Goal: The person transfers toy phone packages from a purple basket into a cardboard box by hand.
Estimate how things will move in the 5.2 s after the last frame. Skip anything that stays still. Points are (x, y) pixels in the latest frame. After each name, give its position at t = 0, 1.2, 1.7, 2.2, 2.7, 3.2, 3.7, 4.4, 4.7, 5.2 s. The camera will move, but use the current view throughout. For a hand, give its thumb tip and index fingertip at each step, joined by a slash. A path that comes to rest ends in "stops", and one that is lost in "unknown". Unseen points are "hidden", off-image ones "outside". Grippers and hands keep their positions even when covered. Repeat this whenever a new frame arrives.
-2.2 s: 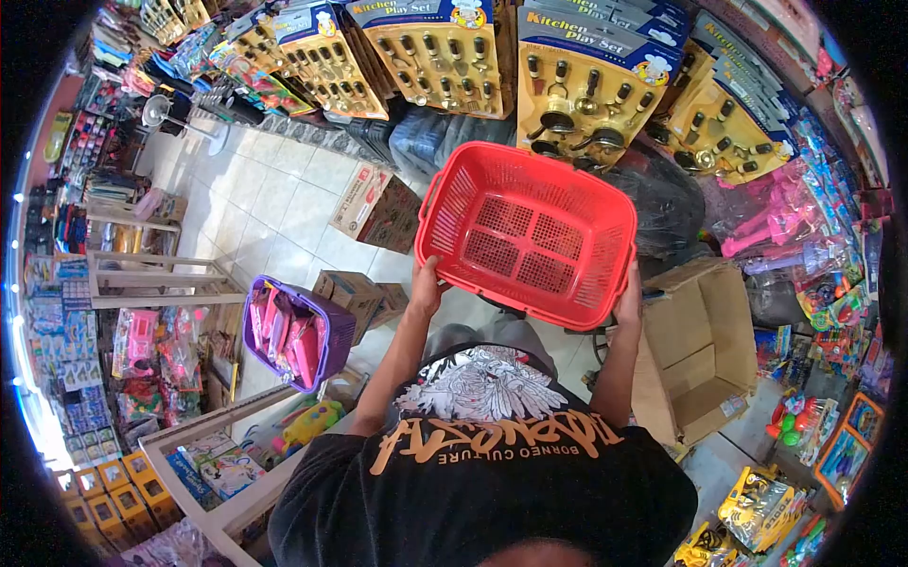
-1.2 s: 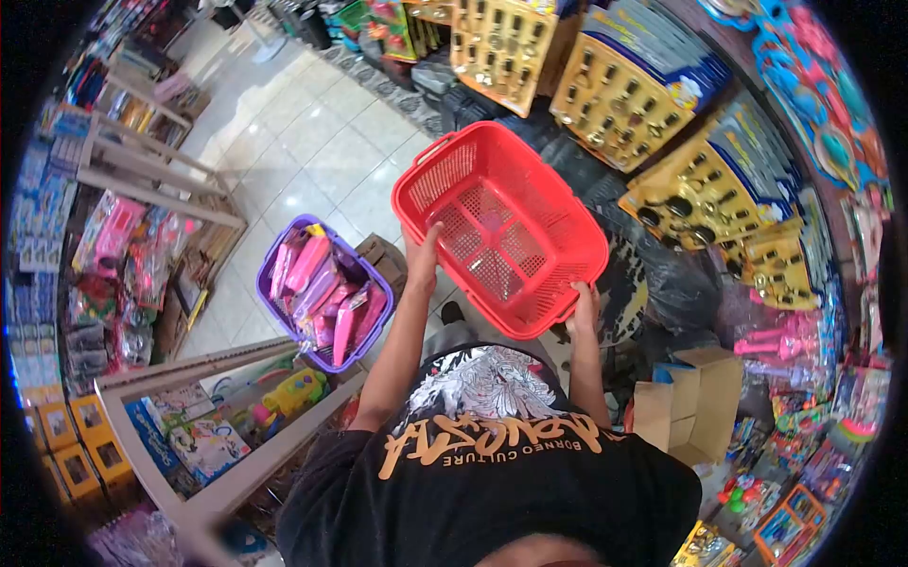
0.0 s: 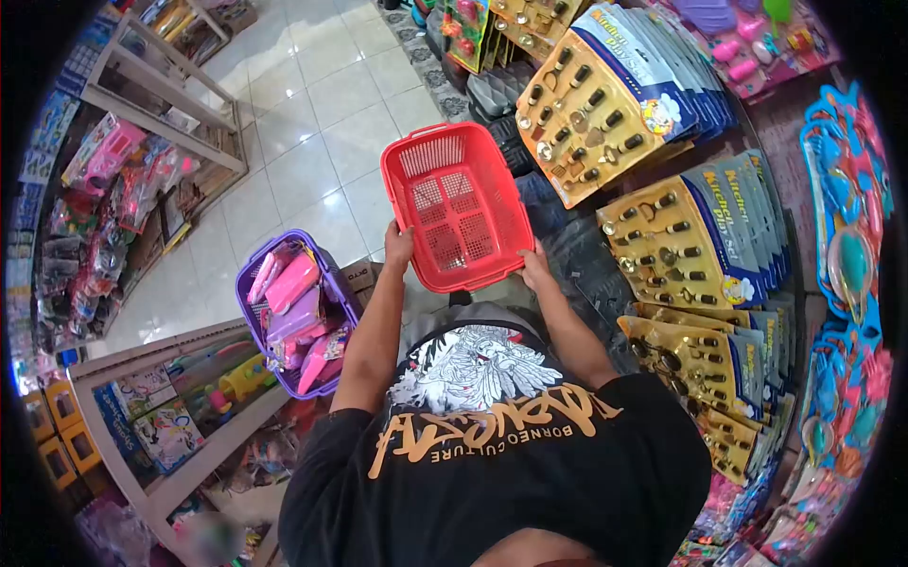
purple plastic basket: (298, 313) (298, 313) (305, 313) (308, 320) (349, 373) (498, 453) (579, 454) (591, 423) stops
left hand: (412, 226)/(406, 215) (350, 352)/(363, 346) (259, 356)/(268, 356) (258, 345)/(269, 350) (273, 367)/(286, 370) (427, 422)/(437, 419) (562, 431)/(557, 427) (578, 396)/(577, 378) (575, 441)/(597, 425) (549, 465)/(573, 457)
right hand: (518, 254)/(523, 235) (429, 321)/(429, 321) (350, 302)/(355, 301) (354, 317)/(361, 314) (409, 412)/(412, 415) (537, 504)/(534, 502) (594, 494)/(586, 494) (596, 474)/(598, 478) (577, 494)/(589, 500) (570, 485)/(571, 493)

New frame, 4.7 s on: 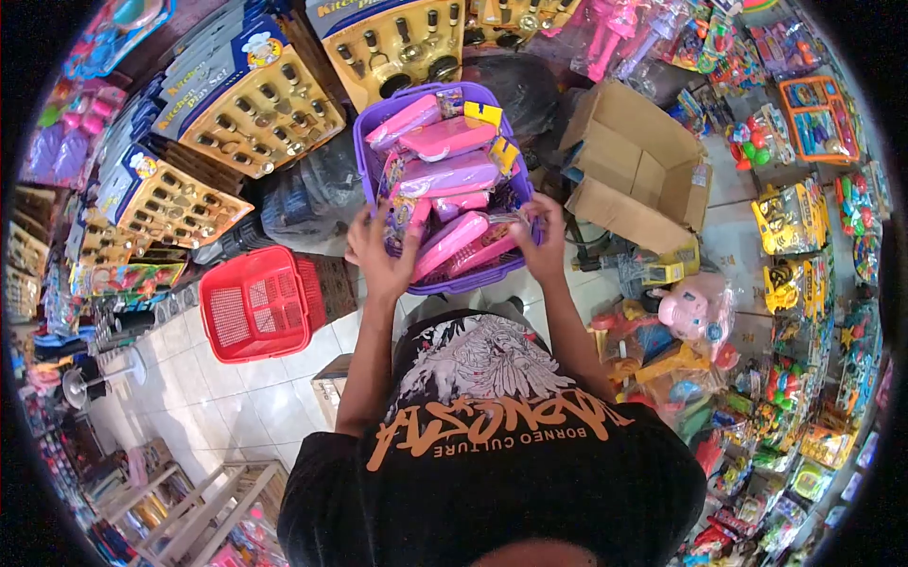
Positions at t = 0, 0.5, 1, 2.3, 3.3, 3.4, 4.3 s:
stack of pink toy phone packages: (461, 245) (469, 236) (480, 238) (443, 197) (567, 247) (587, 251) (665, 208)
left hand: (413, 232)/(386, 206) (453, 262)/(445, 230) (448, 270)/(425, 225) (418, 234)/(392, 178) (574, 272)/(562, 214) (600, 274)/(592, 219) (682, 213)/(670, 188)
right hand: (518, 220)/(542, 199) (505, 229)/(525, 225) (493, 236)/(491, 217) (505, 249)/(486, 199) (600, 265)/(619, 241) (628, 263)/(642, 245) (700, 209)/(709, 204)

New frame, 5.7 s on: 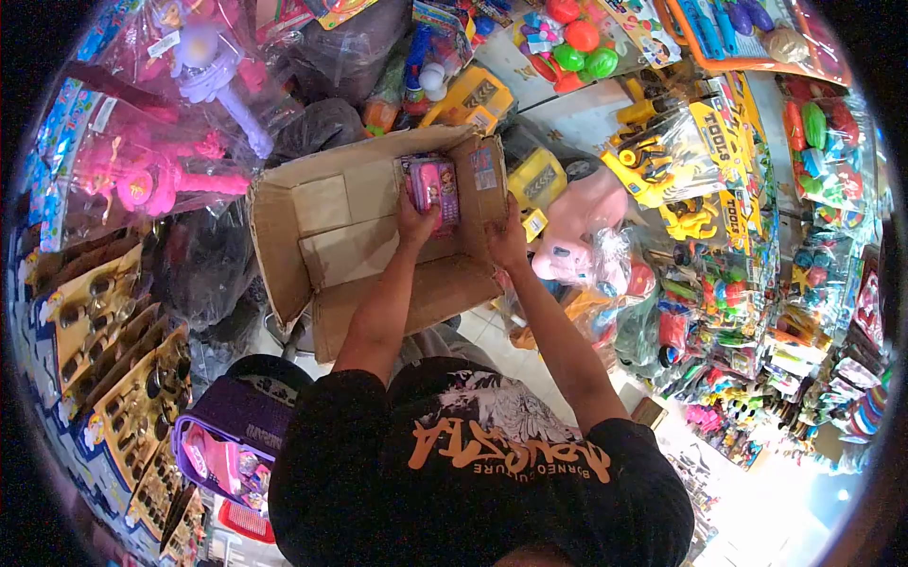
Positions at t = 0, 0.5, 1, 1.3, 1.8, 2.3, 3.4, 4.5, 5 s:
pink toy phone package, purple handset: hidden hidden hidden hidden hidden hidden (271, 502) (296, 544) (288, 552)
pink toy phone package, purple handset: hidden hidden hidden hidden hidden hidden hidden (273, 510) (281, 543)
left hand: (439, 204)/(407, 179) (408, 217)/(403, 211) (441, 373)/(434, 363) (393, 398)/(385, 394) (404, 439)/(397, 432) (355, 474)/(356, 470) (281, 507)/(255, 512) (303, 553)/(296, 547) (299, 555)/(283, 556)
right hand: (491, 224)/(513, 194) (513, 248)/(533, 225) (480, 378)/(475, 368) (482, 387)/(473, 380) (457, 380)/(454, 376) (400, 425)/(400, 421) (275, 486)/(261, 481) (286, 510)/(258, 501) (255, 550)/(243, 533)

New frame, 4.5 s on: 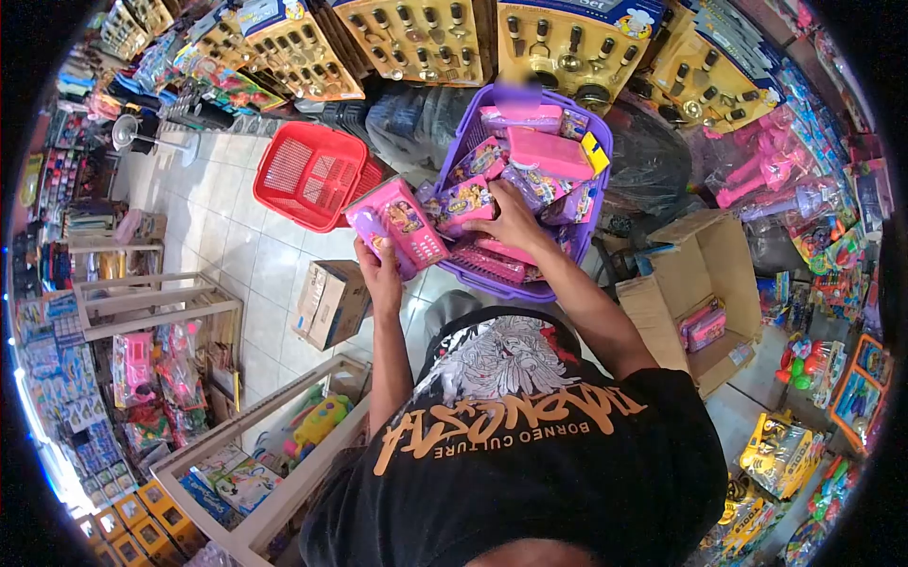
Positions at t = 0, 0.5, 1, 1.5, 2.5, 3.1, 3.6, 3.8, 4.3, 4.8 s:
pink toy phone package, purple handset: (397, 230) (399, 214) (463, 278) (540, 367) hidden hidden hidden hidden hidden hidden
pink toy phone package, purple handset: (465, 204) (511, 217) (510, 325) (555, 403) (650, 434) (725, 354) (700, 298) (705, 301) (694, 297) (701, 301)
left hand: (383, 240)/(377, 228) (399, 233)/(374, 203) (468, 313)/(461, 258) (530, 399)/(551, 347) (637, 434)/(650, 403) (718, 351)/(720, 332) (699, 295)/(696, 277) (702, 301)/(700, 286) (688, 298)/(691, 270) (703, 302)/(704, 279)
right hand: (470, 225)/(481, 185) (553, 171)/(557, 160) (560, 308)/(569, 294) (599, 398)/(618, 387) (648, 441)/(662, 428) (729, 366)/(735, 360) (720, 376)/(731, 380) (712, 369)/(726, 373) stops

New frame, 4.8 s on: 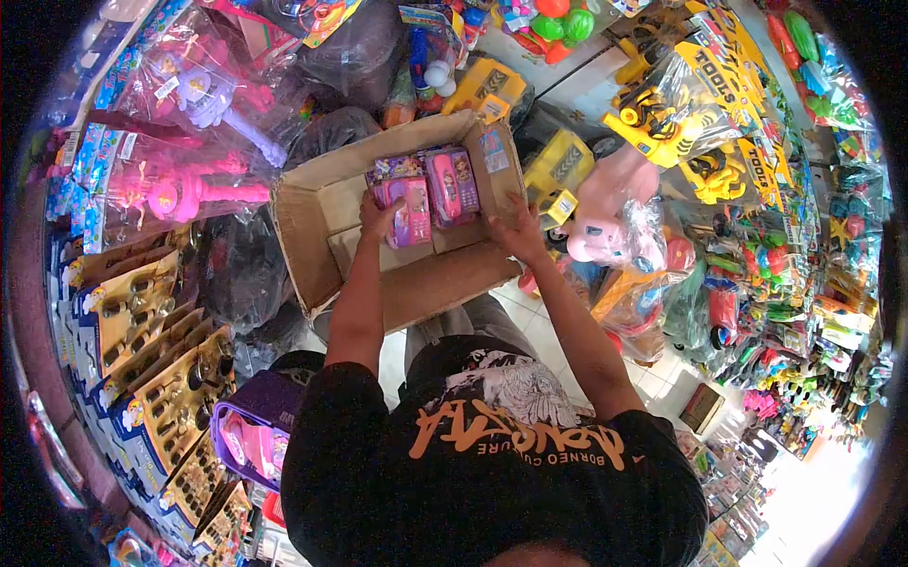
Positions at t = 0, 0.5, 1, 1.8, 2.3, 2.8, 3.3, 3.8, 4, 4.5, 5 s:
pink toy phone package, purple handset: (255, 434) (255, 434) (255, 434) (255, 434) (255, 434) (255, 434) (255, 434) (257, 431) (257, 418) (247, 462) (291, 479)
left hand: (406, 201)/(380, 184) (397, 200)/(365, 195) (374, 204)/(392, 193) (477, 377)/(472, 369) (436, 420)/(427, 415) (393, 446)/(389, 437) (342, 484)/(344, 475) (276, 480)/(256, 480) (276, 467)/(255, 462) (276, 513)/(263, 504) (287, 514)/(279, 506)
right hand: (492, 221)/(512, 193) (504, 222)/(519, 193) (521, 244)/(546, 218) (503, 387)/(499, 378) (492, 387)/(484, 372) (449, 404)/(448, 400) (398, 426)/(393, 412) (284, 467)/(271, 445) (282, 456)/(271, 427) (268, 487)/(251, 453) (280, 495)/(261, 481)

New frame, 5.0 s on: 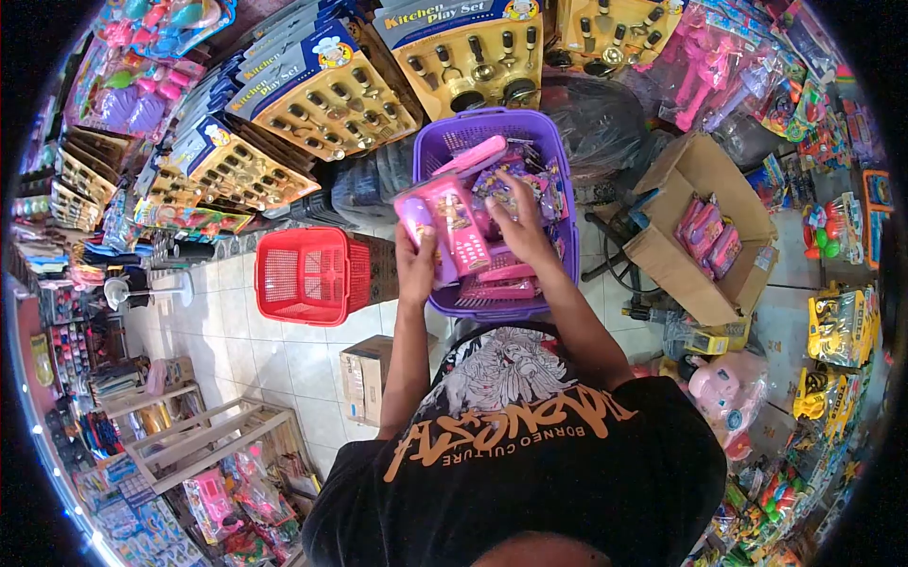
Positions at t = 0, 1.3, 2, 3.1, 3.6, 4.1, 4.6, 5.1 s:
pink toy phone package, purple handset: (443, 230) (413, 263) (453, 280) (598, 314) (654, 330) (687, 311) hidden hidden
purple toy phone package, pink handset: (499, 196) (493, 207) (500, 329) (637, 379) (706, 390) (736, 362) (759, 260) (721, 220)
left hand: (429, 229)/(422, 217) (400, 264)/(387, 258) (410, 304)/(410, 277) (620, 374)/(623, 332) (694, 362)/(695, 348) (730, 339)/(731, 313) (757, 283)/(752, 223) (721, 226)/(712, 193)
right hand: (490, 205)/(501, 174) (504, 228)/(506, 209) (549, 291)/(547, 276) (640, 394)/(660, 369) (716, 405)/(721, 385) (744, 376)/(743, 361) (765, 273)/(774, 263) (729, 229)/(739, 220)

